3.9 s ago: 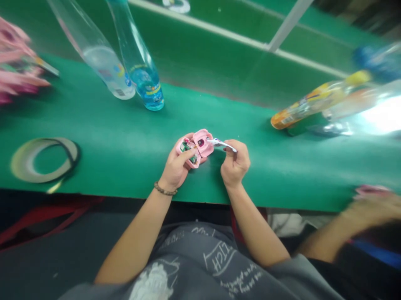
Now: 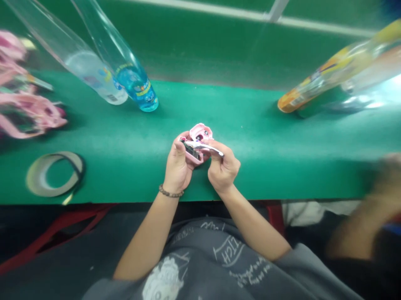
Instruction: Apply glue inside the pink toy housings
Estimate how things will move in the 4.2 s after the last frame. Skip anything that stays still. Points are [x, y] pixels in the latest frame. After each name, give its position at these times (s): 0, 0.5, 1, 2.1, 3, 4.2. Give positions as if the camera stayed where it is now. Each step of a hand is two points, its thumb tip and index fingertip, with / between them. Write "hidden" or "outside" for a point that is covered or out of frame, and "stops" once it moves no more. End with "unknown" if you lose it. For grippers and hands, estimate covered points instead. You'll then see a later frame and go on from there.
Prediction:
white and silver glue tube: [207, 148] [227, 147] [220, 153] [211, 163] [204, 146] [212, 156]
left hand: [178, 138]/[192, 134] [174, 137]/[188, 133] [174, 139]/[188, 133] [175, 137]/[188, 133] [177, 142]/[186, 130] [178, 143]/[184, 133]
right hand: [212, 152]/[209, 143] [231, 150]/[230, 144] [225, 154]/[223, 149] [218, 164]/[215, 162] [205, 147]/[201, 144] [216, 156]/[212, 152]

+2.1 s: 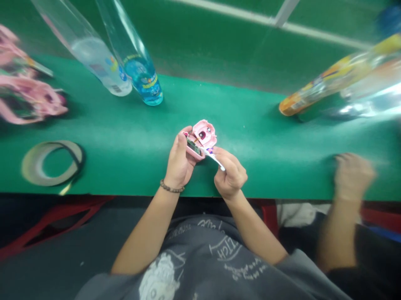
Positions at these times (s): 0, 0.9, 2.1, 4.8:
white and silver glue tube: [214, 159] [208, 142] [216, 152] [182, 154]
right hand: [222, 160]/[218, 158] [210, 143]/[205, 139] [219, 152]/[215, 148] [185, 152]/[192, 149]

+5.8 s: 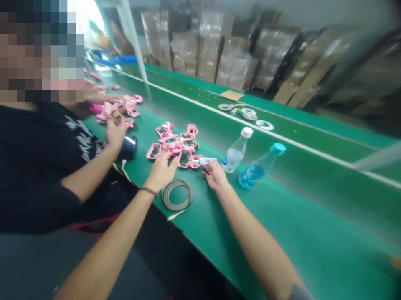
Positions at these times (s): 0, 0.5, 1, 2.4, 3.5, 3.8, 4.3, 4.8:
white and silver glue tube: [208, 162] [209, 162] [257, 197] [333, 266] [328, 263] [329, 265] [354, 273] [329, 271]
pink toy housing with circuit board: [190, 159] [191, 163] [224, 200] [276, 239] [276, 241] [275, 239] [277, 240] [282, 244]
left hand: [181, 155]/[178, 154] [188, 155]/[188, 161] [220, 183]/[224, 187] [284, 246]/[275, 238] [286, 246]/[276, 236] [283, 245]/[276, 233] [287, 242]/[279, 235] [300, 253]/[280, 237]
right hand: [209, 160]/[209, 161] [209, 159]/[210, 159] [260, 192]/[257, 193] [337, 267]/[328, 258] [336, 266]/[324, 257] [338, 268]/[326, 258] [357, 274]/[348, 266] [328, 277]/[332, 267]

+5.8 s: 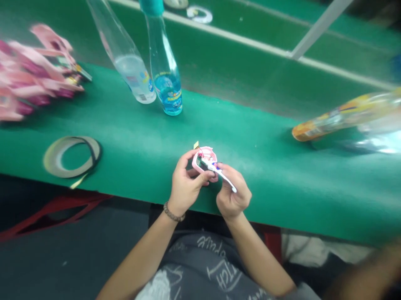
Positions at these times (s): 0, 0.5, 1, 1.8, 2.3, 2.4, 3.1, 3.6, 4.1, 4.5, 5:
white and silver glue tube: [222, 176] [221, 178] [245, 172] [236, 178] [231, 181] [230, 182] [235, 180] [228, 185] [225, 187] [226, 186] [234, 185]
right hand: [223, 178]/[223, 172] [223, 179]/[222, 174] [244, 176]/[246, 167] [236, 182]/[237, 175] [233, 185]/[233, 177] [233, 187]/[232, 179] [236, 183]/[238, 177] [231, 190]/[227, 183] [230, 191]/[224, 184] [231, 192]/[225, 184] [236, 188]/[238, 183]

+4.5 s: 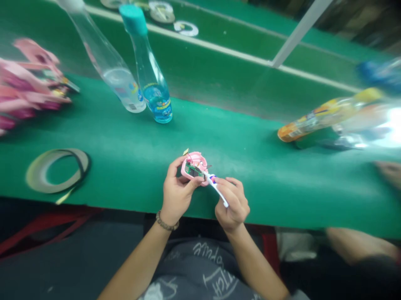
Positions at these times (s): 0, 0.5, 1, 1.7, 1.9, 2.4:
white and silver glue tube: [217, 190] [225, 188] [222, 167] [216, 171] [216, 171] [224, 172]
right hand: [223, 195]/[216, 188] [227, 192]/[228, 187] [223, 169]/[220, 164] [218, 172]/[214, 167] [218, 171]/[214, 167] [225, 173]/[224, 169]

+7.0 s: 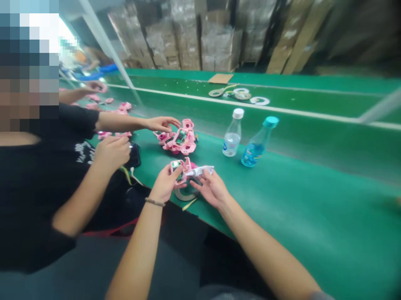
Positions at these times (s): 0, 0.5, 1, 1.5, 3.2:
white and silver glue tube: [200, 171] [336, 222] [354, 209] [354, 208] [393, 236]
pink toy housing with circuit board: [181, 172] [323, 216] [355, 213] [351, 214] hidden
left hand: [184, 166]/[184, 165] [308, 206]/[291, 198] [318, 200]/[303, 196] [321, 202]/[304, 202] unknown
right hand: [204, 169]/[204, 168] [346, 224]/[342, 222] [366, 213]/[357, 209] [364, 209]/[357, 205] [400, 238]/[393, 234]

